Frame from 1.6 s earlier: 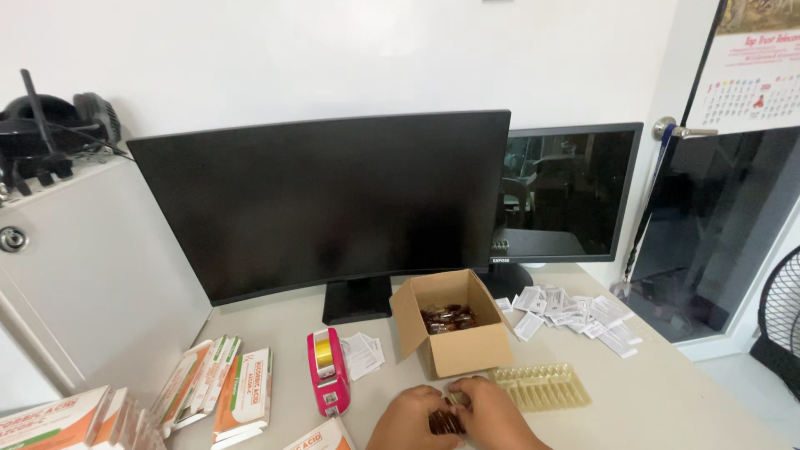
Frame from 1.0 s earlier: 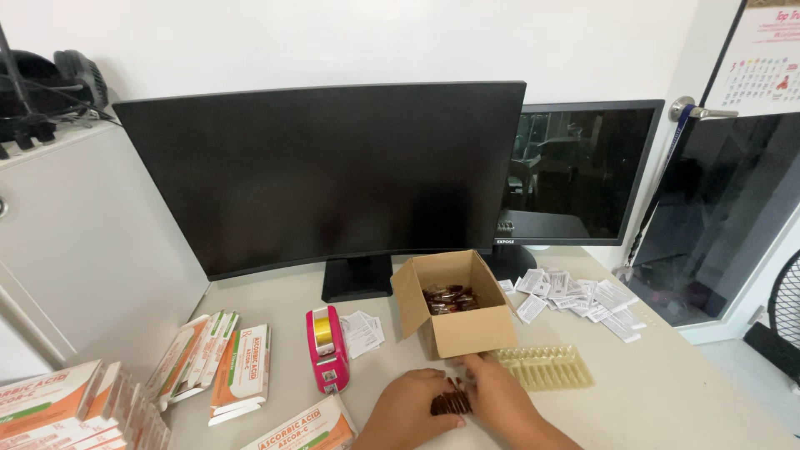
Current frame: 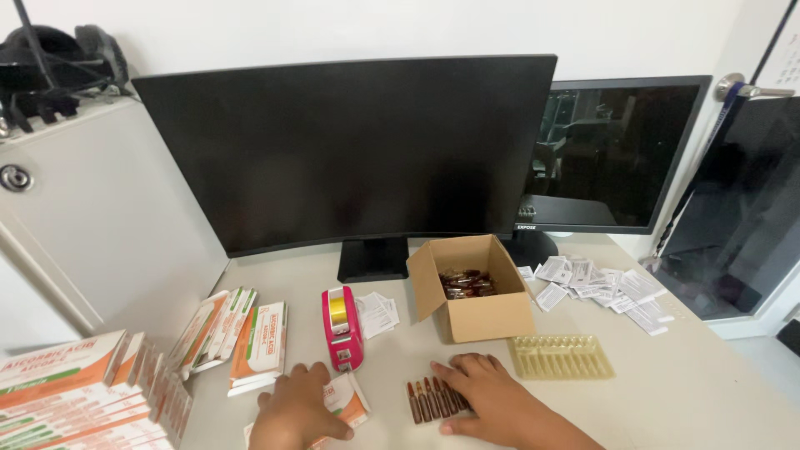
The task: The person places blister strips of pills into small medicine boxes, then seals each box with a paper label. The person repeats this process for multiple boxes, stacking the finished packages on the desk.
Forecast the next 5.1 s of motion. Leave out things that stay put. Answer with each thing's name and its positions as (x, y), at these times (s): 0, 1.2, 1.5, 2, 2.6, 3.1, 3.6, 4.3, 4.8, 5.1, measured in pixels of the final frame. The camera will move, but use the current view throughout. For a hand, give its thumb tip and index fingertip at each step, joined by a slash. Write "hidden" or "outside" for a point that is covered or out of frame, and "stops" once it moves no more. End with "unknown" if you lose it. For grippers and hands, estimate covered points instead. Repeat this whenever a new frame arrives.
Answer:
white and orange medicine box: (312, 414) (379, 414) (384, 413) (390, 412) (393, 411) (391, 414) (386, 406) (367, 405) stops
tray of brown ampoules: (441, 397) (455, 401) (466, 399) (469, 403) (468, 398) (465, 398) (444, 386) stops
left hand: (343, 440)/(324, 384) (395, 439)/(427, 375) (397, 441)/(428, 374) (418, 440)/(439, 379) (421, 437)/(439, 378) (428, 432)/(437, 375) (428, 426)/(438, 370) (413, 419)/(404, 368) stops
right hand: (445, 435)/(436, 363) (458, 437)/(438, 379) (476, 429)/(453, 375) (482, 428)/(453, 385) (475, 424)/(454, 378) (469, 434)/(449, 379) (453, 391)/(441, 352) (392, 329)/(378, 301) (381, 318)/(381, 295) (381, 308)/(380, 301)

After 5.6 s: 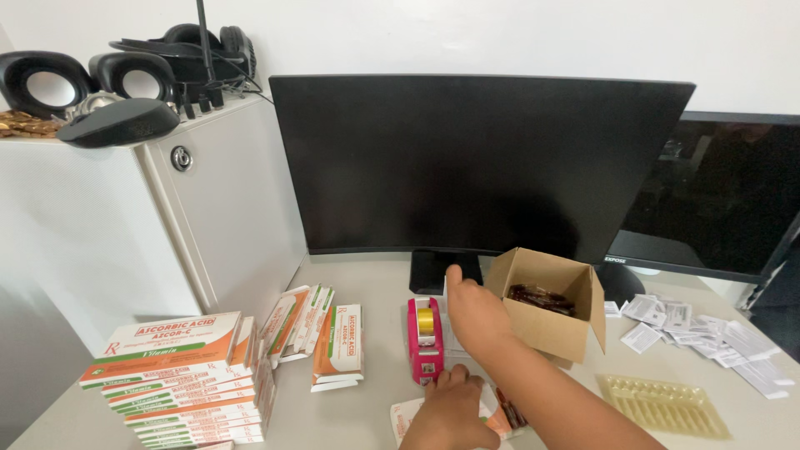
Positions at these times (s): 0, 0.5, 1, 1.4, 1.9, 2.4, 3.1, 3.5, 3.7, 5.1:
tray of brown ampoules: (515, 406) (515, 406) (515, 406) (522, 405) (532, 403) (534, 402) (520, 404) (525, 411) (528, 417) hidden
folded white paper leaflet: (450, 300) (522, 400) (529, 376) (521, 402) (530, 403) (532, 397) (518, 394) (524, 403) (529, 412) (522, 404)
left hand: (484, 442)/(479, 386) outside/(499, 397) (515, 389)/(510, 352) (495, 411)/(501, 385) (504, 410)/(498, 386) (507, 449)/(493, 361) (510, 441)/(494, 367) (517, 442)/(502, 380) (522, 443)/(507, 385) (507, 446)/(490, 382)
right hand: (464, 304)/(461, 286) (529, 406)/(529, 392) (529, 379)/(520, 362) (525, 399)/(508, 378) (540, 431)/(523, 389) (539, 426)/(516, 380) (510, 410)/(491, 386) (518, 435)/(499, 394) (525, 443)/(504, 400) (514, 420)/(505, 387)

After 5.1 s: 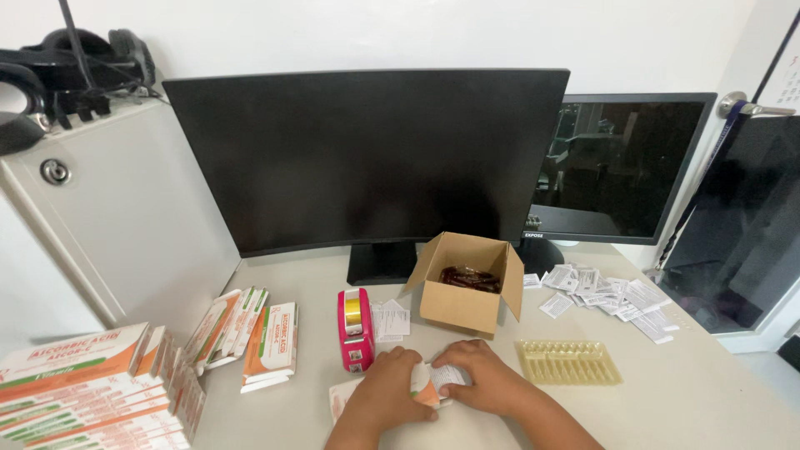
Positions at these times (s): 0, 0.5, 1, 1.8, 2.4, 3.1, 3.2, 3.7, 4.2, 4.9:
white and orange medicine box: (384, 396) (391, 397) (404, 392) (427, 365) (448, 374) (436, 373) (435, 378) stops
left hand: (435, 420)/(421, 362) (441, 415)/(436, 364) (456, 397)/(441, 355) (460, 355)/(412, 315) (434, 347)/(422, 335) (429, 348)/(412, 351) (429, 344)/(418, 353) (427, 343)/(430, 337) (429, 348)/(435, 342) (436, 349)/(436, 334)
right hand: (445, 395)/(436, 366) (457, 370)/(459, 350) (448, 364)/(449, 361) (445, 346)/(446, 327) (463, 338)/(468, 318) (457, 348)/(459, 342) (458, 348)/(460, 350) (459, 346)/(455, 331) (461, 347)/(457, 345) (447, 355)/(448, 340)

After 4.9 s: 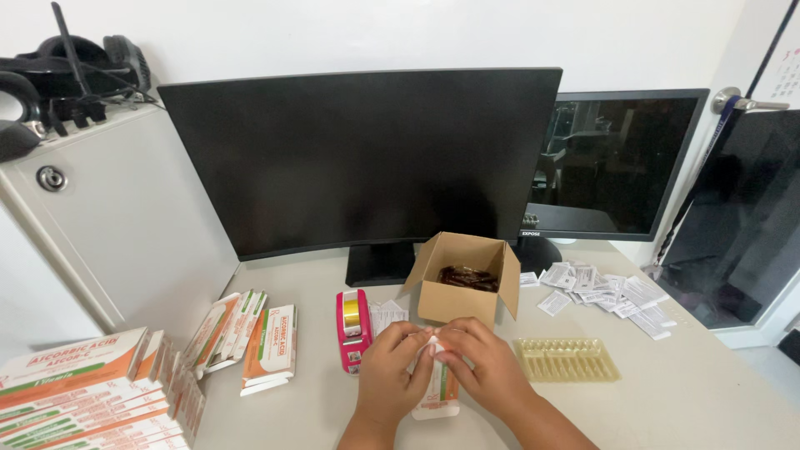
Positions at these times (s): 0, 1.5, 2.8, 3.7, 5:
white and orange medicine box: (436, 378) (438, 374) (441, 335) (439, 329) (442, 318)
left hand: (431, 348)/(431, 332) (420, 349)/(430, 339) (389, 329)/(392, 331) (387, 330)/(390, 323) (405, 331)/(396, 315)
right hand: (442, 354)/(444, 339) (466, 329)/(459, 327) (481, 313)/(485, 313) (491, 309)/(488, 309) (482, 314)/(490, 320)

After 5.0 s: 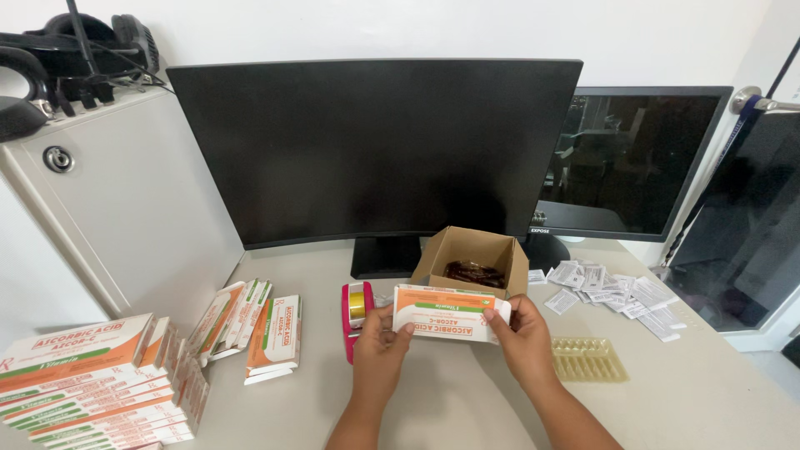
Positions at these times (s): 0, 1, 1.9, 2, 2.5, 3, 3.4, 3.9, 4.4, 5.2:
white and orange medicine box: (448, 314) (431, 318) (438, 324) (444, 324) (456, 359) (457, 353) (460, 360) (461, 367) (463, 364) (461, 360)
left hand: (410, 326)/(401, 309) (405, 324)/(382, 304) (416, 330)/(392, 323) (417, 334)/(392, 331) (430, 348)/(440, 324) (438, 342)/(431, 298) (450, 352)/(446, 313) stops
right hand: (487, 311)/(496, 317) (484, 315)/(480, 320) (482, 318)/(480, 321) (490, 309)/(486, 314) (483, 317)/(478, 315) (480, 321)/(471, 315) (475, 329)/(477, 304) (480, 319)/(478, 302) (480, 320)/(476, 318) (480, 325)/(476, 326)

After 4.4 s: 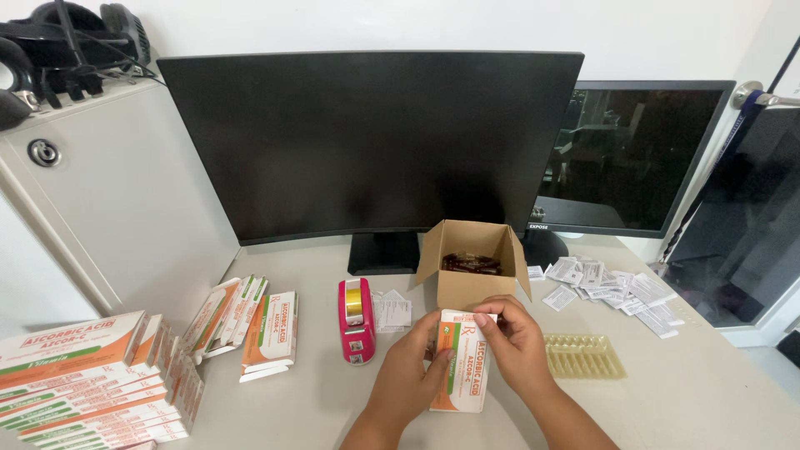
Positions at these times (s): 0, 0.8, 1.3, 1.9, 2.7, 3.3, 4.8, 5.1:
right hand: (479, 317)/(474, 315) (478, 322)/(475, 323) (477, 321)/(474, 323) (480, 317)/(472, 313) (484, 317)/(479, 320) (470, 324)/(468, 307) (469, 331)/(465, 319) (472, 324)/(472, 321)

